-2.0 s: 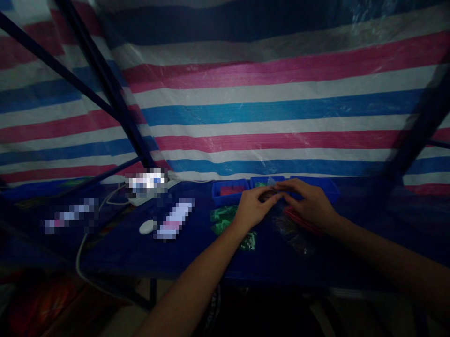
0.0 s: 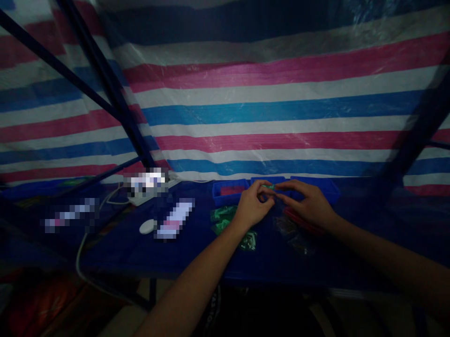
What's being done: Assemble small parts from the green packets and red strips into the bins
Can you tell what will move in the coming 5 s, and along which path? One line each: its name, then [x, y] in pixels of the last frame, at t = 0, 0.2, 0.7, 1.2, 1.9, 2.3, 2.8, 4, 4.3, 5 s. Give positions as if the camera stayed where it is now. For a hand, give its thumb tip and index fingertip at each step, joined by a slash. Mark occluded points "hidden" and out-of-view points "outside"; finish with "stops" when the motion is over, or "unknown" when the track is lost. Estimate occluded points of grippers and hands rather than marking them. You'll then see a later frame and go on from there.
small clear plastic bag: [272, 191] [273, 192] [273, 189] [304, 183] hidden hidden hidden hidden hidden hidden
small clear plastic bag: hidden hidden hidden [283, 221] [279, 215] [274, 201] [277, 195] [278, 198] [277, 197] [276, 195]
left hand: [273, 199]/[272, 186] [275, 197]/[271, 186] [278, 194]/[270, 180] [295, 238]/[289, 203] [278, 218]/[279, 209] [269, 200]/[270, 199] [275, 194]/[278, 194] [277, 198]/[277, 199] [277, 196]/[276, 197] [274, 196]/[276, 193]
right hand: [280, 197]/[276, 188] [280, 196]/[278, 191] [279, 197]/[278, 187] [302, 184]/[301, 181] [291, 188]/[289, 186] [285, 195]/[282, 190] [280, 200]/[277, 189] [279, 199]/[280, 199] [280, 196]/[279, 197] [280, 198]/[278, 189]

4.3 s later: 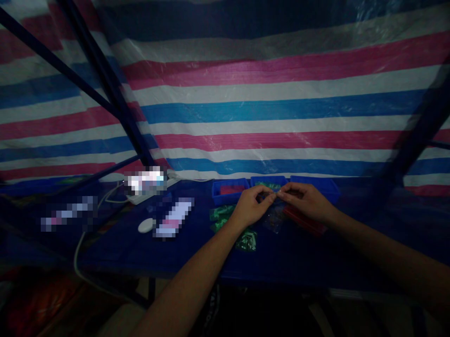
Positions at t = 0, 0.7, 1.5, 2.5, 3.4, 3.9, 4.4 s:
small clear plastic bag: [277, 197] [276, 194] [276, 192] [276, 193] [276, 192] [311, 177] hidden
small clear plastic bag: hidden hidden hidden hidden [274, 220] [275, 212] [276, 195]
left hand: [277, 196]/[276, 197] [274, 195]/[276, 193] [275, 194]/[273, 186] [276, 200]/[273, 187] [272, 192]/[270, 185] [282, 226]/[280, 205] [274, 197]/[275, 191]
right hand: [280, 195]/[278, 197] [280, 198]/[278, 188] [279, 198]/[278, 188] [280, 197]/[279, 188] [282, 194]/[283, 185] [306, 177]/[304, 176] [284, 196]/[282, 190]

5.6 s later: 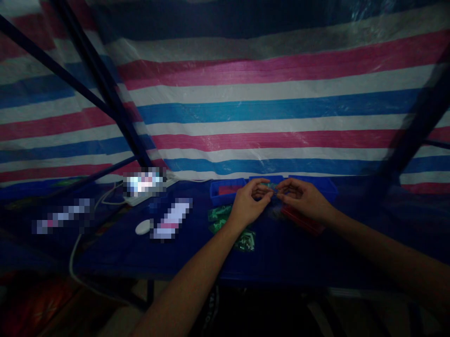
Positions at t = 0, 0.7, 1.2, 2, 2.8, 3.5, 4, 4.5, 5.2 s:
left hand: [274, 195]/[271, 183] [275, 200]/[274, 186] [274, 196]/[271, 184] [273, 196]/[278, 191] [278, 205]/[273, 182] [274, 197]/[270, 179] [274, 197]/[270, 183] [271, 192]/[267, 186] [272, 198]/[277, 196]

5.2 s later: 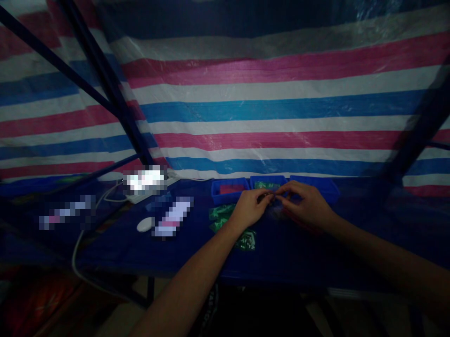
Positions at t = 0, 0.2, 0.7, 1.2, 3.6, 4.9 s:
small clear plastic bag: [274, 198] [276, 200] [274, 198] [272, 195] [298, 182] hidden
left hand: [274, 197]/[278, 196] [277, 202]/[280, 205] [272, 197]/[279, 191] [273, 204]/[273, 179] [285, 229]/[284, 228] [280, 202]/[279, 185]
right hand: [280, 198]/[276, 195] [279, 198]/[275, 186] [277, 202]/[274, 199] [279, 197]/[273, 187] [302, 178]/[296, 173] [293, 191]/[285, 186]

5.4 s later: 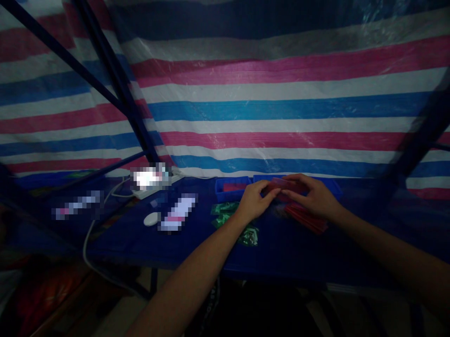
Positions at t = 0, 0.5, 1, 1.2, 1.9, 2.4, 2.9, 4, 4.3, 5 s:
bunch of red plastic packets: [285, 186] [286, 186] [280, 187] [283, 186] [279, 182] [279, 184] [283, 185] [240, 181] stops
left hand: [280, 191]/[278, 192] [281, 194]/[280, 192] [275, 188]/[273, 183] [285, 199]/[282, 185] [272, 185]/[267, 174] [277, 193]/[278, 193] [278, 193]/[273, 181] [234, 179]/[233, 176] [244, 183]/[241, 188] [266, 192]/[268, 193]
right hand: [286, 193]/[283, 181] [286, 190]/[284, 186] [286, 189]/[287, 186] [286, 186]/[290, 183] [288, 186]/[290, 183] [286, 187]/[285, 181] [288, 185]/[289, 181] [282, 194]/[280, 192] [279, 220]/[270, 209] [283, 216]/[272, 211]

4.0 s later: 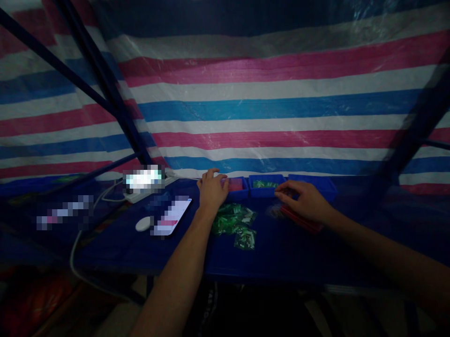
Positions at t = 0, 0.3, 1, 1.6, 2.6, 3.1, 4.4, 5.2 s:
small clear plastic bag: [275, 212] hidden hidden [271, 206] [276, 202] [274, 202] [273, 201] [271, 198]
left hand: [229, 181]/[228, 177] [239, 184]/[236, 189] [261, 193]/[263, 194] [265, 196]/[266, 197] [269, 199]/[271, 200] [270, 197]/[272, 197] [271, 201]/[273, 198] [267, 203]/[270, 189]
right hand: [277, 195]/[275, 193] [274, 222]/[265, 210] [278, 217]/[267, 212] [278, 213]/[270, 212] [274, 198]/[273, 189] [275, 195]/[273, 192] [275, 198]/[272, 193] [275, 198]/[270, 184]

